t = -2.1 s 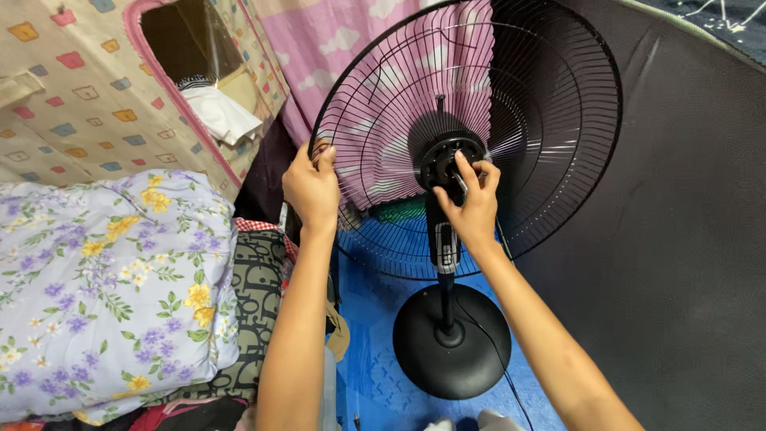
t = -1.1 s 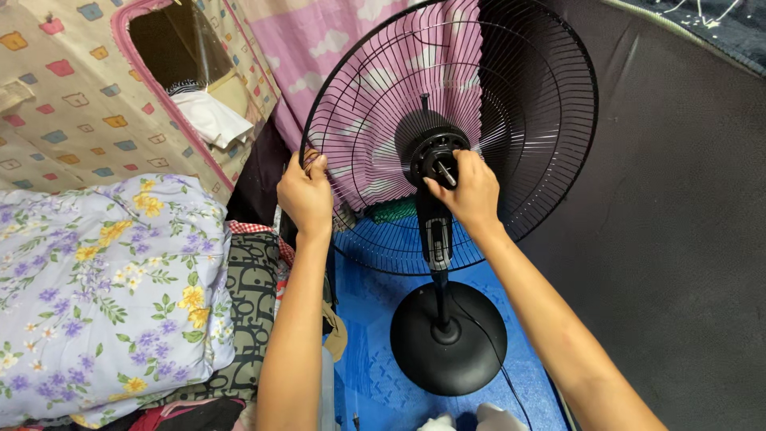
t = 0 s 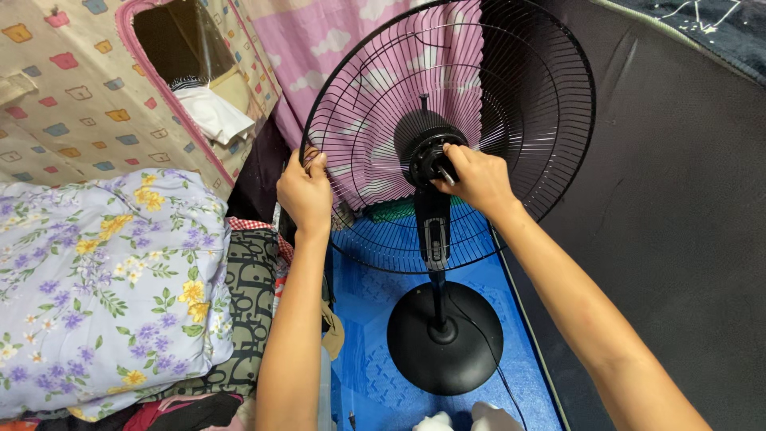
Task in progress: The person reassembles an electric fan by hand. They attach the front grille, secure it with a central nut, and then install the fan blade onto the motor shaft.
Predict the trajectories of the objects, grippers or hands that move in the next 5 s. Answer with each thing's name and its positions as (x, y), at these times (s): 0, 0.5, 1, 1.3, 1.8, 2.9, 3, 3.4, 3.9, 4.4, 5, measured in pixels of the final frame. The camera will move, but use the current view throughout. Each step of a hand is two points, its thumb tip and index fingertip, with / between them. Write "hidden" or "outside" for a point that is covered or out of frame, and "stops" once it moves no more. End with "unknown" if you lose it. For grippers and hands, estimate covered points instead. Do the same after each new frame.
black wire rear fan grille: (446, 131) (447, 131) (444, 132) (438, 136) (440, 137) (444, 139) stops
black plastic locking nut: (440, 165) (440, 172) (440, 172) (440, 172) (440, 172) (440, 172) (440, 172) (440, 172) (440, 172) (430, 177) (436, 179)
left hand: (324, 153)/(314, 154) (324, 153)/(314, 155) (320, 153)/(311, 153) (315, 151)/(307, 149) (314, 149)/(306, 148) (316, 166)/(309, 166) (317, 165)/(311, 168) (314, 163)/(309, 166) (317, 157)/(309, 161) (309, 160)/(302, 160) (311, 161)/(307, 160)
right hand: (437, 178)/(448, 146) (464, 195)/(482, 152) (506, 161)/(548, 137) (559, 172)/(577, 155) (570, 174)/(577, 160) (585, 161)/(589, 147) (585, 162)/(590, 148) (579, 175)/(583, 164) (431, 208)/(472, 165) (436, 197)/(439, 164) (415, 202)/(461, 165)

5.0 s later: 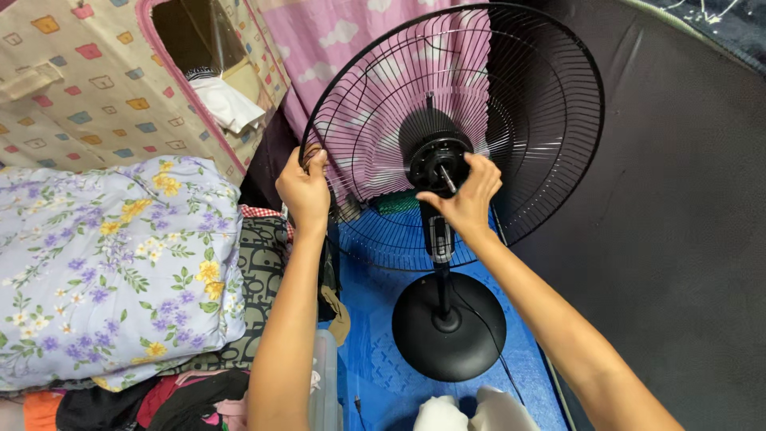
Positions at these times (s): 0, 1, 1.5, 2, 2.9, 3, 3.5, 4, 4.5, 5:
black plastic locking nut: (444, 168) (439, 174) (437, 173) (438, 163) (440, 150) stops
left hand: (321, 151)/(317, 151) (318, 155)/(314, 156) (319, 154)/(315, 151) (323, 121)/(320, 117) (320, 117)/(316, 116) (318, 120)/(315, 119) (322, 114)/(316, 114) (326, 107)/(319, 106) (323, 108)/(315, 107) (326, 93)/(319, 90)
right hand: (421, 193)/(468, 156) (439, 191)/(440, 174) (433, 191)/(452, 158) (449, 181)/(446, 145) (587, 129)/(606, 111) (593, 122)/(601, 100) (582, 119)/(585, 104) (588, 126)/(588, 119) (585, 132)/(586, 124) (577, 146)/(580, 136)

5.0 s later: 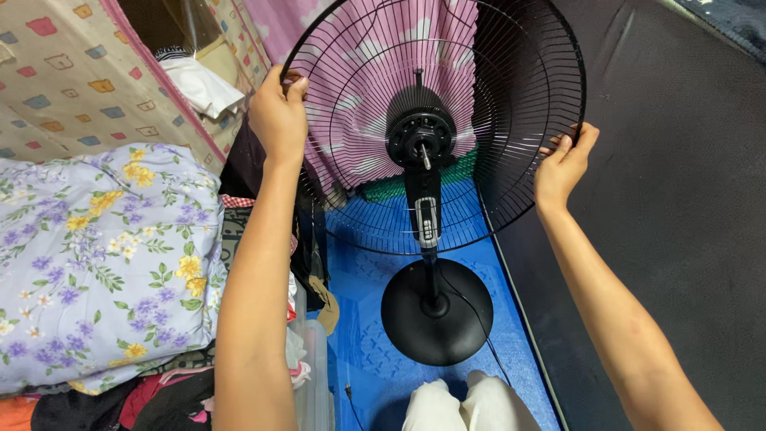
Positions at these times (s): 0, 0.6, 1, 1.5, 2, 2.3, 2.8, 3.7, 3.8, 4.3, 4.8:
right hand: (567, 135)/(570, 125) (572, 130)/(573, 122) (570, 127)/(571, 119) (559, 134)/(588, 111) (556, 109)/(610, 93) (564, 102)/(568, 103) (559, 98)/(569, 97) (436, 170)/(456, 132) (427, 167)/(443, 123) (413, 152)/(451, 141) (409, 148)/(450, 137)

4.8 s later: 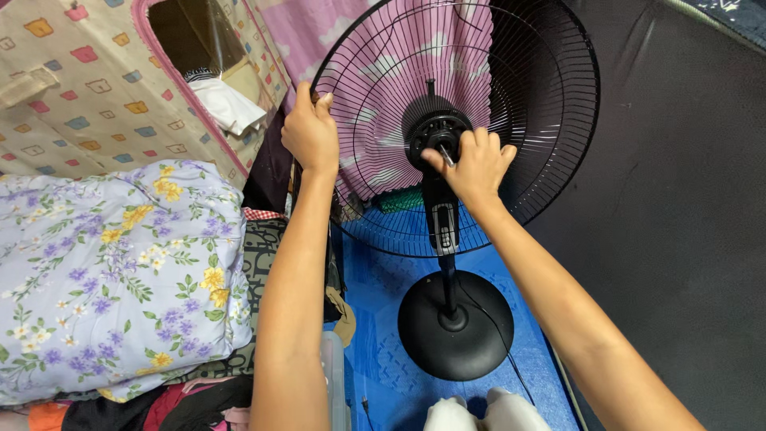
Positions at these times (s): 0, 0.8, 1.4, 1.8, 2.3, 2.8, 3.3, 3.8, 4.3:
right hand: (424, 154)/(464, 142) (426, 173)/(460, 131) (436, 169)/(444, 129) (421, 163)/(461, 133) (425, 161)/(457, 139) (419, 173)/(458, 130) (422, 162)/(457, 149) (421, 166)/(465, 130) (433, 172)/(442, 129)

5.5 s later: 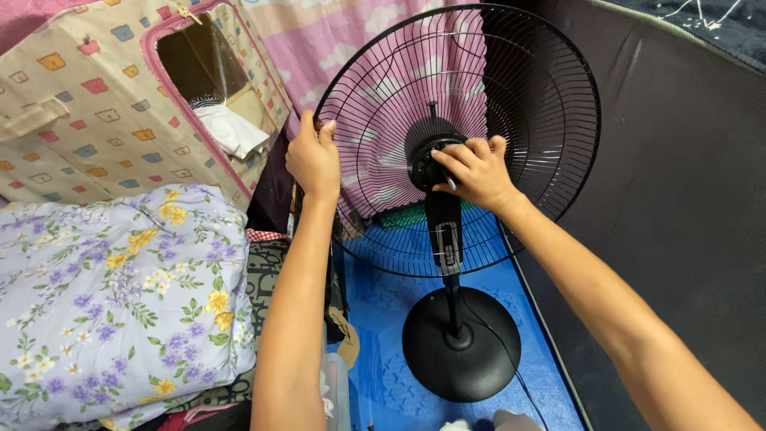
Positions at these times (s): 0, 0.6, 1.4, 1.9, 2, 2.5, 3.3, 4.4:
black wire rear fan grille: (456, 140) (457, 139) (459, 138) (459, 139) (460, 141) (453, 149) (452, 164) (457, 172)
black plastic locking nut: (443, 168) (443, 165) (443, 170) (444, 168) (444, 170) (442, 176) (446, 185) (444, 189)
left hand: (333, 119)/(318, 123) (332, 122)/(315, 118) (333, 121)/(317, 119) (333, 120)/(318, 122) (334, 121)/(318, 124) (329, 135)/(314, 141) (340, 157)/(308, 145) (310, 188)/(304, 173)
right hand: (440, 189)/(436, 154) (423, 179)/(449, 150) (420, 168)/(458, 155) (420, 166)/(459, 157) (421, 166)/(461, 158) (419, 187)/(459, 160) (427, 211)/(475, 175) (436, 209)/(462, 183)

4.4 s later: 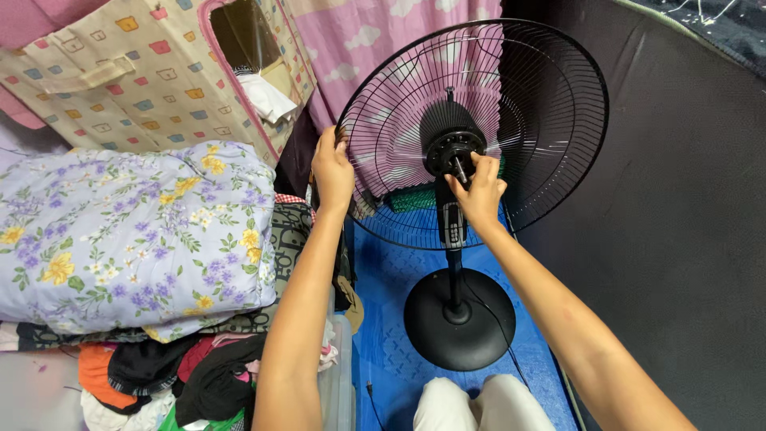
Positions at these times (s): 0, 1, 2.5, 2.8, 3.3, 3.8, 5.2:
black wire rear fan grille: (470, 134) (481, 107) hidden hidden hidden hidden hidden
left hand: (341, 143)/(337, 128) (373, 197)/(329, 153) outside outside outside outside outside
right hand: (448, 177)/(474, 154) (409, 176)/(437, 118) outside/(251, 409) outside/(291, 405) outside/(324, 405) outside/(336, 404) outside/(328, 407)

